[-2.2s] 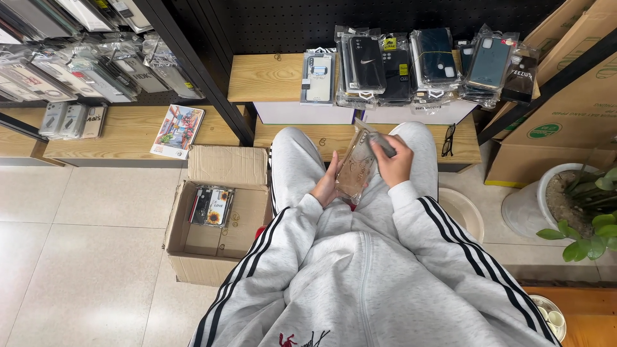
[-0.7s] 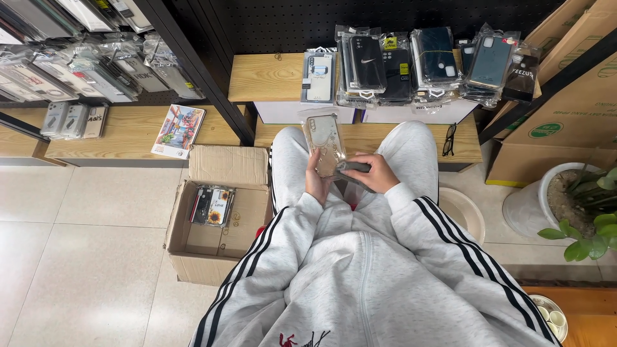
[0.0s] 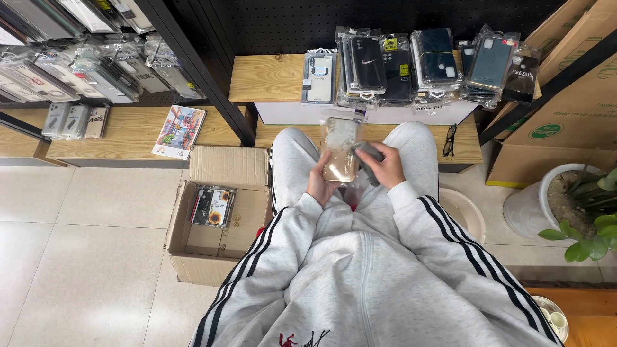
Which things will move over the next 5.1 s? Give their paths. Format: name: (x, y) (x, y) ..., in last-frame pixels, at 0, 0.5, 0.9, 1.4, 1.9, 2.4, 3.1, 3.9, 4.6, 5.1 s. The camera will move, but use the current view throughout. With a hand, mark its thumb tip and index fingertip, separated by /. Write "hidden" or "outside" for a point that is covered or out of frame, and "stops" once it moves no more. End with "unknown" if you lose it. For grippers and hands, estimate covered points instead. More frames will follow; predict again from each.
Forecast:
clear gold-trimmed phone case in plastic bag: (340, 149) (361, 168) (345, 152) (339, 148) (330, 146) (357, 157) (354, 162) (334, 146) (349, 152) (340, 148)
folded gray cloth: (369, 156) (386, 146) (372, 153) (368, 157) (361, 165) (380, 147) (363, 159) (350, 174) (380, 150) (368, 157)
left hand: (330, 152)/(336, 146) (357, 166)/(357, 153) (334, 149)/(334, 141) (327, 150)/(336, 144) (317, 146)/(330, 144) (347, 158)/(347, 148) (345, 152)/(357, 156) (327, 147)/(325, 144) (337, 148)/(349, 149) (331, 149)/(329, 140)
right hand: (355, 152)/(358, 147) (375, 137)/(379, 137) (356, 150)/(361, 146) (353, 155)/(357, 151) (346, 165)/(348, 158) (366, 144)/(370, 141) (350, 161)/(351, 154) (338, 180)/(337, 172) (368, 142)/(372, 140) (354, 154)/(357, 150)

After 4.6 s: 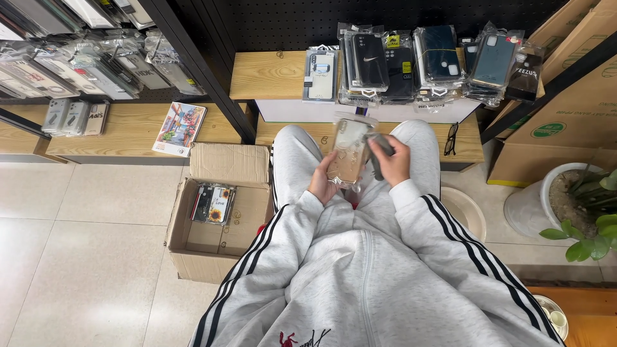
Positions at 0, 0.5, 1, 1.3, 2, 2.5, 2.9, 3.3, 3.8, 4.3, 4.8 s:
clear gold-trimmed phone case in plastic bag: (349, 150) (340, 147) (361, 167) (359, 157) (337, 146) (349, 150) (362, 169) (355, 162) (357, 163) (348, 148) (347, 149)
folded gray cloth: (380, 148) (368, 155) (384, 143) (389, 144) (369, 155) (375, 150) (385, 144) (365, 158) (375, 146) (359, 161) (374, 150)
left hand: (337, 147)/(349, 147) (331, 148)/(329, 138) (364, 186)/(367, 159) (361, 176)/(357, 145) (340, 161)/(328, 139) (354, 170)/(345, 140) (363, 185)/(365, 159) (337, 150)/(358, 155) (337, 150)/(361, 152) (333, 147)/(345, 149) (339, 150)/(340, 142)
right hand: (368, 141)/(372, 138) (353, 152)/(357, 148) (372, 138)/(376, 136) (380, 135)/(383, 133) (355, 150)/(359, 148) (361, 145)/(365, 141) (374, 136)/(378, 135) (352, 159)/(354, 153) (362, 143)/(368, 141) (347, 163)/(345, 155) (362, 146)/(365, 142)

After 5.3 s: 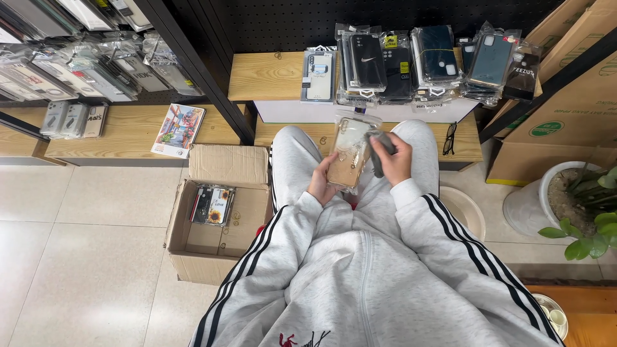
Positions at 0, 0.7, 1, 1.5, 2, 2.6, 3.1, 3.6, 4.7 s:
clear gold-trimmed phone case in plastic bag: (349, 151) (349, 152) (360, 167) (354, 166) (346, 145) (337, 143) (337, 144) (359, 157) (346, 149)
folded gray cloth: (381, 147) (379, 148) (386, 143) (367, 153) (353, 167) (363, 160) (363, 162) (390, 142) (370, 151)
left hand: (335, 151)/(346, 152) (340, 148)/(352, 146) (365, 168)/(367, 157) (346, 152)/(351, 152) (338, 155)/(345, 143) (335, 146)/(337, 145) (335, 150)/(336, 146) (355, 164)/(354, 153) (347, 152)/(340, 142)
right hand: (370, 138)/(372, 138) (364, 143)/(367, 140) (376, 135)/(379, 135) (354, 151)/(357, 145) (341, 171)/(340, 163) (349, 161)/(350, 154) (347, 164)/(349, 154) (377, 137)/(381, 133) (357, 149)/(362, 145)

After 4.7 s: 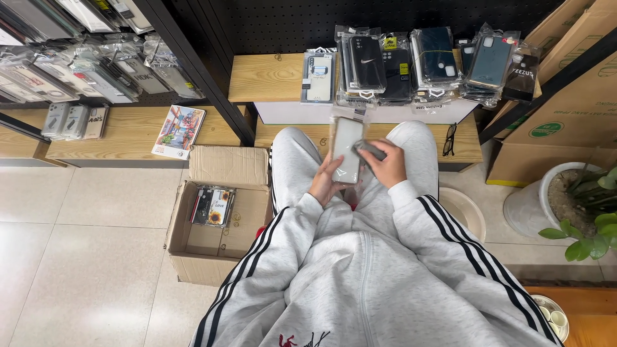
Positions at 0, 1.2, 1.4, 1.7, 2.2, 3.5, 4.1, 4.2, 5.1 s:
clear gold-trimmed phone case in plastic bag: (346, 149) (351, 153) (356, 160) (343, 147) (348, 153) (325, 144) (345, 151) (341, 148) (365, 165)
folded gray cloth: (370, 151) (351, 164) (362, 155) (344, 174) (353, 167) (354, 165) (370, 153) (365, 157) (383, 143)
left hand: (347, 153)/(341, 142) (321, 149)/(344, 150) (326, 149)/(351, 152) (312, 149)/(334, 148) (320, 148)/(340, 147) (323, 151)/(319, 146) (337, 155)/(343, 152) (335, 155)/(340, 151) (348, 154)/(367, 158)
right hand: (357, 149)/(363, 145) (344, 165)/(341, 157) (350, 154)/(354, 146) (339, 176)/(333, 169) (345, 168)/(342, 158) (342, 167)/(342, 160) (356, 148)/(361, 147) (351, 154)/(355, 152) (373, 138)/(377, 135)

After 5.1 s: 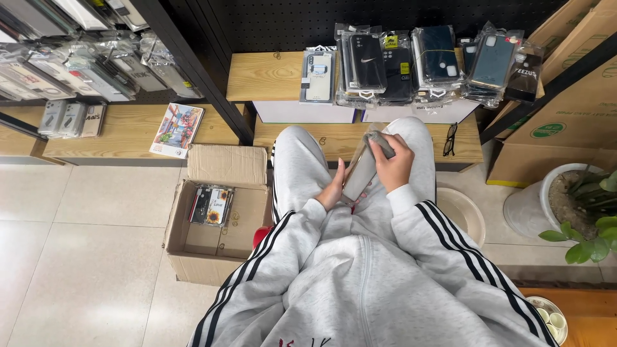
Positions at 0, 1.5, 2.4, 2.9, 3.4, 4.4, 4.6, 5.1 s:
clear gold-trimmed phone case in plastic bag: (362, 167) (245, 218) (246, 209) stops
folded gray cloth: (381, 145) (359, 150) (357, 148) (356, 142) (353, 142) (372, 150) (369, 145) (370, 142)
left hand: (345, 156)/(365, 160) (244, 224)/(223, 211) (252, 193)/(252, 193) (279, 172)/(289, 173) (290, 181)/(294, 180) (292, 181)/(285, 178) (286, 188)/(286, 184) (292, 186)/(293, 179)
right hand: (371, 140)/(374, 137) (351, 144)/(356, 140) (351, 145)/(354, 140) (347, 138)/(350, 136) (342, 138)/(344, 135) (365, 143)/(366, 142) (360, 138)/(362, 138) (362, 134)/(364, 136)

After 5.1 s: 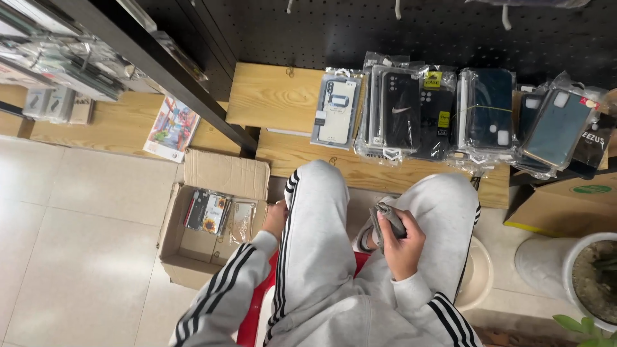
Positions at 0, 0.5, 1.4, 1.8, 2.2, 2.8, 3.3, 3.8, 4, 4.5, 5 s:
folded gray cloth: (389, 223) (387, 222) (387, 224) (387, 222) (388, 223) (383, 232) (372, 255) (399, 235) (359, 251) (372, 242) (382, 232)
white phone case in blue-gray retail package: (336, 109) (336, 109) (336, 109) (337, 110) (334, 104) (321, 142) (341, 192) (368, 221) (335, 195) (354, 209) (363, 217)
left hand: (295, 214)/(296, 204) (287, 209)/(285, 209) (323, 136)/(300, 133) (337, 144)/(310, 139) (320, 117)/(318, 124) (308, 182)/(301, 154) (330, 242)/(328, 201) (346, 264)/(356, 225) (327, 241)/(324, 205) (339, 251)/(346, 214) (345, 256)/(353, 218)
right hand: (380, 210)/(382, 213) (379, 211)/(382, 213) (380, 213)/(381, 213) (380, 213)/(382, 214) (380, 213)/(382, 212) (371, 222)/(376, 222) (360, 246)/(361, 242) (388, 227)/(393, 224) (348, 248)/(347, 241) (357, 238)/(361, 231) (369, 230)/(375, 225)

